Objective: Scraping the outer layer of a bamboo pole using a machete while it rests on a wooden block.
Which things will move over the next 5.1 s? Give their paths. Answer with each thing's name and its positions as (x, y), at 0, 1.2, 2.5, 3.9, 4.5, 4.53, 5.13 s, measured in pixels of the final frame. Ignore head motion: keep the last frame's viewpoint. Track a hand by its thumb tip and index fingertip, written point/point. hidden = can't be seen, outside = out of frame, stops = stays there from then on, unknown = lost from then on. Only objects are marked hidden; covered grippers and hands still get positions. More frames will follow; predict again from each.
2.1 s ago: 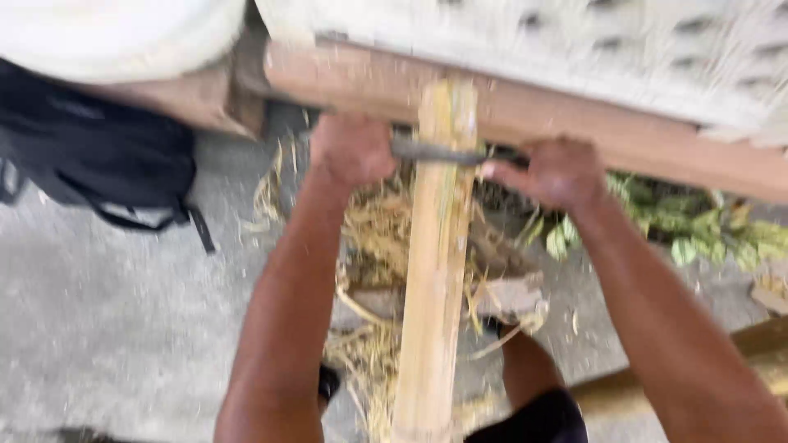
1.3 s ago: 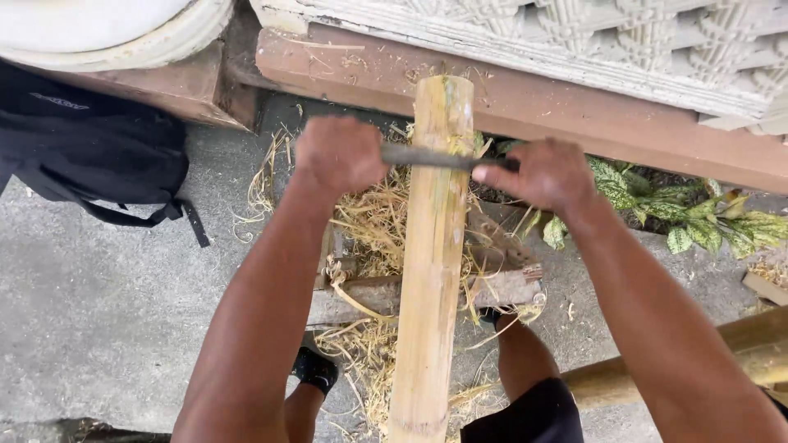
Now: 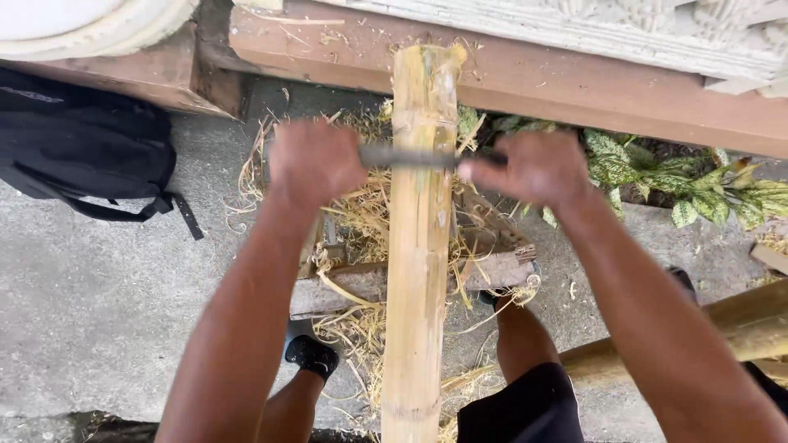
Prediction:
machete: (431, 159) (440, 333) (432, 111) (435, 139) (450, 373) (451, 371) (453, 363)
left hand: (352, 158)/(340, 164) (367, 314)/(351, 325) (351, 106)/(334, 112) (356, 136)/(349, 132) (377, 374)/(372, 352) (374, 372)/(369, 352) (380, 348)/(364, 337)
right hand: (467, 176)/(510, 176) (468, 341)/(523, 351) (466, 127)/(515, 133) (469, 156)/(511, 153) (488, 386)/(528, 380) (491, 389)/(529, 379) (469, 384)/(508, 388)

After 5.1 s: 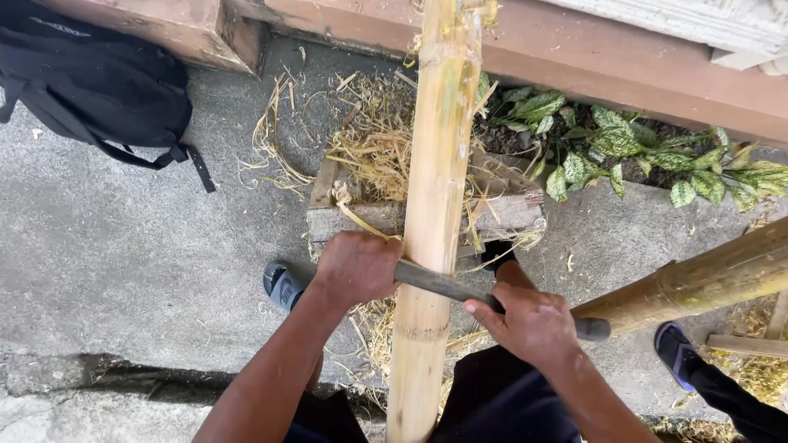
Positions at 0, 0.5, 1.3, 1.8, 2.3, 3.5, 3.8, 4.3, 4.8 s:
machete: (458, 290) (460, 208) (460, 208) (470, 197) (469, 41) (471, 48) (460, 263) (470, 206) (472, 37)
left hand: (391, 275)/(377, 263) (395, 194)/(374, 200) (391, 195)/(376, 201) (416, 177)/(390, 186) unknown
right hand: (472, 309)/(508, 317) (478, 224)/(514, 233) (479, 221)/(509, 233) (490, 214)/(523, 227) (484, 52)/(527, 65) (483, 61)/(529, 72) (472, 268)/(510, 279) (478, 220)/(517, 232) (477, 62)/(512, 64)

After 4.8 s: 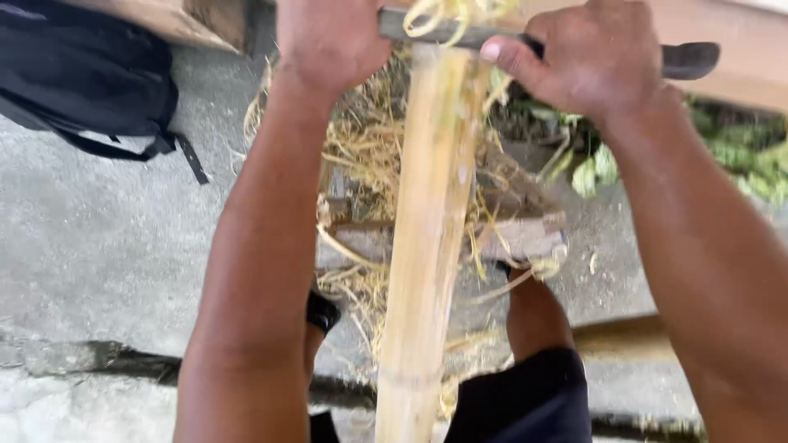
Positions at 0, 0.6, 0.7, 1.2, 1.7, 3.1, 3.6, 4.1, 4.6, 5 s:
machete: (486, 38) (483, 250) (486, 190) (476, 122) (455, 341) (468, 232) (477, 162) (456, 361) (483, 102) (464, 201)
right hand: (492, 73)/(538, 71) (483, 265)/(538, 280) (493, 206)/(549, 222) (490, 136)/(548, 156) (474, 360)/(507, 368) (490, 242)/(517, 243) (493, 182)/(527, 198) (471, 378)/(501, 383) (504, 124)/(536, 148) (481, 222)/(519, 240)

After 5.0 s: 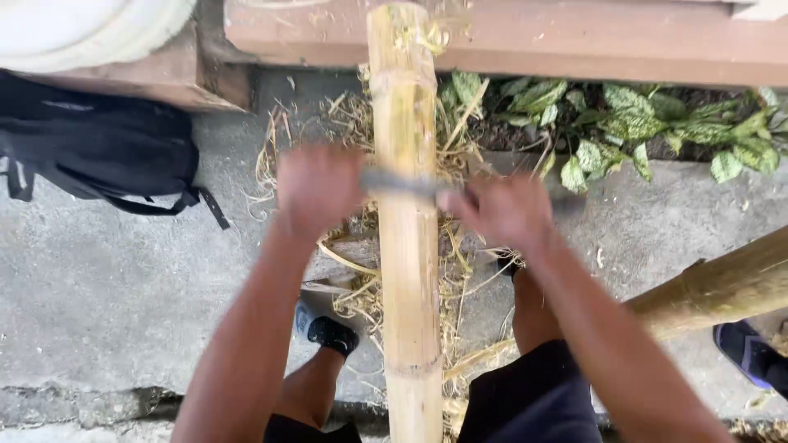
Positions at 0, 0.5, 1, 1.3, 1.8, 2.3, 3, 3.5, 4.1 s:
machete: (426, 187) (438, 271) (425, 39) (427, 199) (436, 288) (428, 149) (441, 355) (434, 157) (443, 273)
left hand: (354, 177)/(346, 170) (373, 244)/(358, 265) (344, 32)/(341, 30) (352, 188)/(344, 190) (372, 262)/(360, 275) (353, 136)/(343, 136) (366, 327)/(356, 339) (359, 152)/(352, 148) (369, 264)/(361, 268)
right hand: (444, 203)/(484, 216) (460, 283)/(492, 293) (441, 51)/(491, 69) (443, 215)/(479, 225) (449, 303)/(479, 314) (443, 164)/(481, 185) (451, 365)/(486, 367) (455, 172)/(486, 182) (458, 287)/(496, 292)

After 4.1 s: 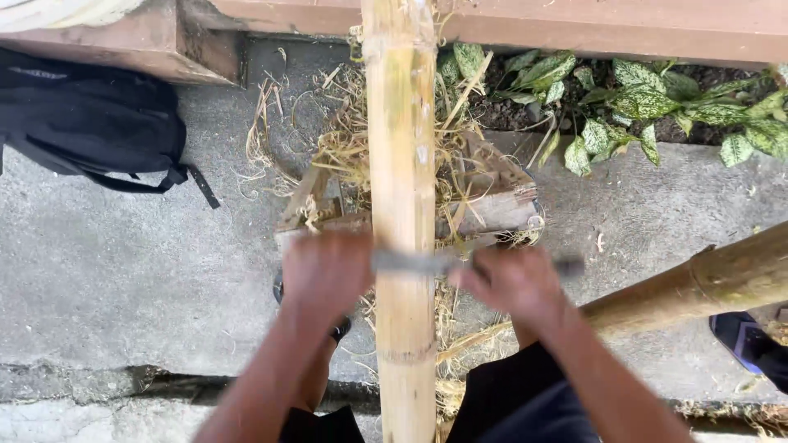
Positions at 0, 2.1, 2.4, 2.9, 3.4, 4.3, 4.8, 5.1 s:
machete: (437, 263) (434, 101) (424, 247) (430, 339) (433, 326) (437, 291) (429, 220) (433, 255)
pale scraped bamboo pole: (403, 203) (427, 181) (405, 224) stops
left hand: (360, 252)/(351, 256) (432, 381)/(397, 328) (386, 374)/(341, 321) (356, 307)/(345, 315) (360, 301)/(349, 320) (356, 281)/(347, 290) (356, 213)/(344, 227) (355, 233)/(344, 254)
right hand: (453, 278)/(492, 283) (452, 122)/(493, 140) (426, 268)/(469, 267) (434, 353)/(478, 354) (442, 343)/(487, 343) (446, 306)/(495, 316) (453, 233)/(499, 242) (452, 271)/(494, 273)

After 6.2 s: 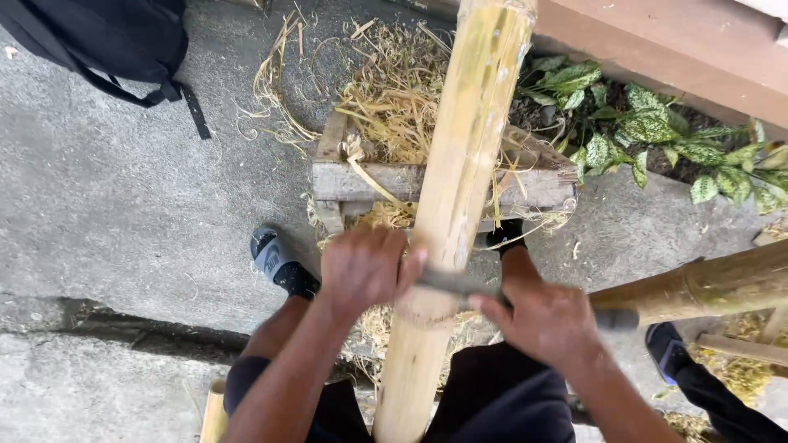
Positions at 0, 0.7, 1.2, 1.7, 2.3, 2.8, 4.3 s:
machete: (474, 289) (500, 77) (472, 281) (489, 224) (489, 255) (498, 281) (519, 135)
left hand: (419, 244)/(392, 249) (437, 36)/(408, 62) (418, 233)/(386, 260) (432, 184)/(403, 206) (423, 219)/(399, 239) (429, 229)/(405, 253) (449, 88)/(416, 124)
right hand: (475, 305)/(518, 309) (510, 102)/(565, 127) (479, 287)/(520, 293) (493, 245)/(533, 254) (490, 272)/(536, 271) (494, 286)/(532, 295) (516, 150)/(563, 161)

